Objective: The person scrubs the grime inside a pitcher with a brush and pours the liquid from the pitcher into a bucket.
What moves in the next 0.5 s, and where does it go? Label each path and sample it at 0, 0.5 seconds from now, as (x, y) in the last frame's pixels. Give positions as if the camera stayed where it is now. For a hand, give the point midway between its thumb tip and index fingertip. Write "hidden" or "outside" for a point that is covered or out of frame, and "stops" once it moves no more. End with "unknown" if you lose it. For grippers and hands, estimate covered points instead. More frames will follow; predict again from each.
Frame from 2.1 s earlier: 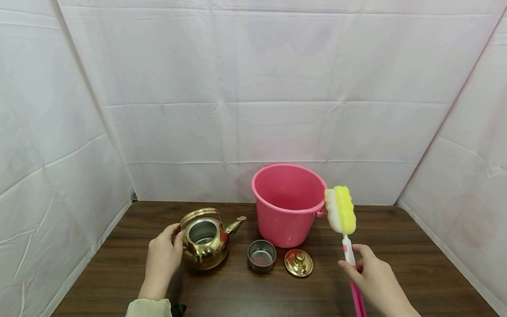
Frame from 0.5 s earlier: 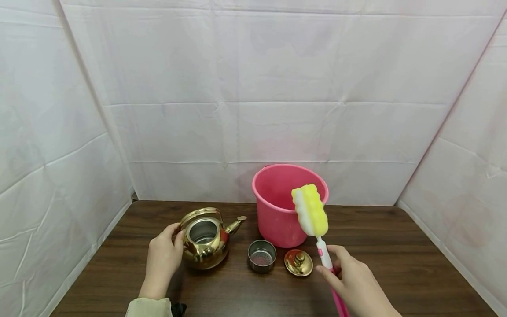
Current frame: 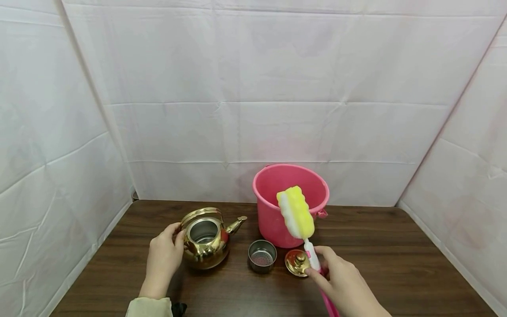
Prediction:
yellow sponge brush with pink handle: (309, 248) (297, 252)
right hand: (308, 258) (296, 262)

